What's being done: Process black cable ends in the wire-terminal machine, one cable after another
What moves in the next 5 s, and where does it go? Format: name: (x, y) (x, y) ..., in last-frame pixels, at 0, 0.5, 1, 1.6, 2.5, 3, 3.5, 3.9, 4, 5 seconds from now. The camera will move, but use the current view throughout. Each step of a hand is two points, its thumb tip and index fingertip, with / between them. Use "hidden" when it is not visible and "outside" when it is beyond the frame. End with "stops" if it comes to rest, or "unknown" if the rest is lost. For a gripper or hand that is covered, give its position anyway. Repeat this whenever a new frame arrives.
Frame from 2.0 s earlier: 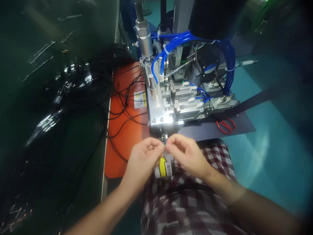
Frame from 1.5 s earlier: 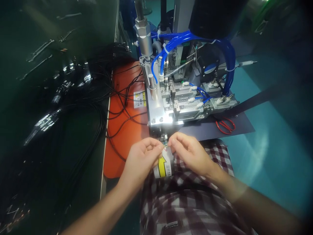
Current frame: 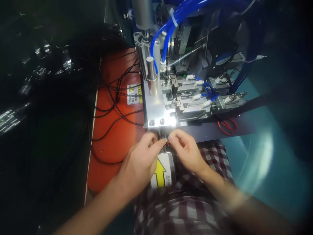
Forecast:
right hand: (169, 135)/(173, 144) (167, 135)/(175, 146) (170, 137)/(172, 145) (171, 139)/(170, 144) (170, 139)/(173, 148) (169, 145)/(170, 150) (171, 141)/(173, 145) (168, 136)/(169, 142) (168, 136)/(169, 142) (169, 136)/(173, 146)

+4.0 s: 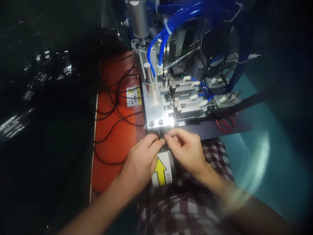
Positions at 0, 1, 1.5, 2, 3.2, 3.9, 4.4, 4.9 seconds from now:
black cable with stripped end: (103, 162) (104, 162) (104, 163) (141, 150) (136, 123) (119, 121) stops
black cable with stripped end: hidden hidden hidden hidden hidden (57, 176) (78, 163) (99, 165)
left hand: (155, 148)/(166, 142) (153, 148)/(162, 142) (154, 148)/(162, 142) (127, 159)/(134, 155) (119, 130)/(133, 121) (38, 212)/(52, 209) (121, 174)/(129, 165) (169, 162)/(175, 163)
right hand: (167, 136)/(169, 141) (169, 136)/(172, 145) (168, 136)/(173, 145) (169, 138)/(175, 147) (196, 171)/(200, 178) unknown

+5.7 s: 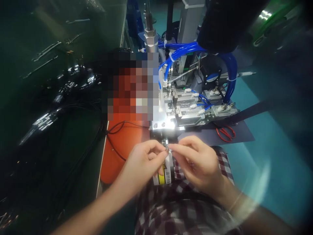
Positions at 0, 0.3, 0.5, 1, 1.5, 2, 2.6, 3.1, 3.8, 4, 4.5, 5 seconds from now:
black cable with stripped end: (115, 149) (115, 150) (116, 147) (116, 145) (116, 145) (121, 140) (118, 142) (119, 141) (118, 143) (117, 144) (118, 141) (120, 140)
left hand: (169, 154)/(166, 160) (169, 153)/(167, 159) (170, 152)/(169, 154) (169, 151)/(167, 152) (168, 145)/(165, 152) (174, 143)/(170, 147) (171, 144)/(164, 151) (173, 154)/(166, 157) (169, 149)/(164, 152) (169, 148)/(164, 152) (168, 146)/(164, 152) (166, 144)/(163, 153)
right hand: (178, 153)/(170, 147) (177, 154)/(173, 156) (173, 150)/(175, 154) (169, 151)/(173, 156) (169, 151)/(172, 156) (172, 144)/(175, 150) (170, 142)/(172, 146) (167, 146)/(169, 149) (169, 145)/(170, 148) (168, 143)/(170, 148) stops

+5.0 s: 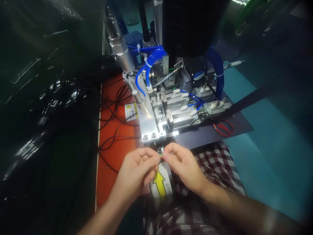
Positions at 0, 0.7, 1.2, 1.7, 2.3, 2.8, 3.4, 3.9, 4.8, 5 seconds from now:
black cable with stripped end: (107, 163) (105, 165) (105, 167) (104, 169) (103, 170) (104, 171) (104, 172) (106, 167) (105, 170) (105, 172)
left hand: (160, 156)/(158, 167) (162, 156)/(159, 167) (164, 156)/(158, 167) (164, 159)/(159, 166) (161, 158)/(160, 161) (163, 157)/(159, 166) (163, 157)/(160, 167) (166, 159)/(162, 167) (164, 158)/(159, 167) (164, 158)/(159, 167)
right hand: (162, 153)/(166, 159) (167, 157)/(163, 154) (172, 160)/(163, 159) (165, 156)/(167, 158) (164, 158)/(169, 164) (166, 155)/(166, 159) (170, 162)/(170, 168) (168, 156)/(170, 162) (161, 157)/(166, 161) (160, 159)/(164, 160)

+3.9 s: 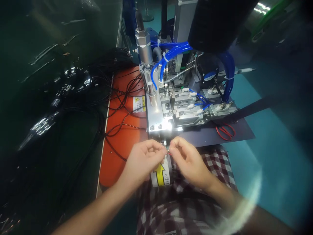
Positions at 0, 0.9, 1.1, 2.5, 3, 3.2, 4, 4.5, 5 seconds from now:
left hand: (168, 149)/(164, 156) (167, 148)/(162, 156) (167, 148)/(162, 155) (169, 150)/(163, 154) (167, 147)/(163, 152) (167, 146)/(163, 152) (162, 144)/(160, 152) (162, 146)/(160, 153) (163, 147)/(160, 154)
right hand: (170, 148)/(172, 153) (165, 147)/(169, 152) (164, 148)/(167, 151) (167, 146)/(168, 150) (166, 146)/(168, 150) (166, 144)/(170, 151) (164, 152)/(166, 158) (166, 148)/(168, 150) (170, 150)/(168, 153)

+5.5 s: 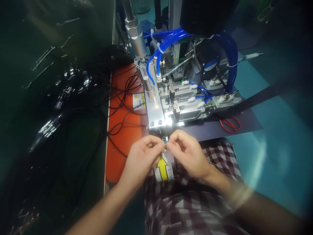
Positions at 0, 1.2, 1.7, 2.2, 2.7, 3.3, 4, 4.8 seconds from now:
black cable with stripped end: (116, 148) (115, 152) (115, 156) (116, 155) (115, 155) (118, 152) stops
left hand: (165, 143)/(162, 150) (167, 145)/(165, 146) (164, 142)/(162, 148) (166, 145)/(164, 150) (167, 147)/(165, 149) (160, 144)/(167, 140) (157, 144)/(166, 140) (156, 146)/(165, 139)
right hand: (169, 144)/(172, 148) (166, 141)/(170, 147) (164, 142)/(164, 140) (166, 143)/(165, 145) (169, 143)/(172, 149) (170, 136)/(174, 142) stops

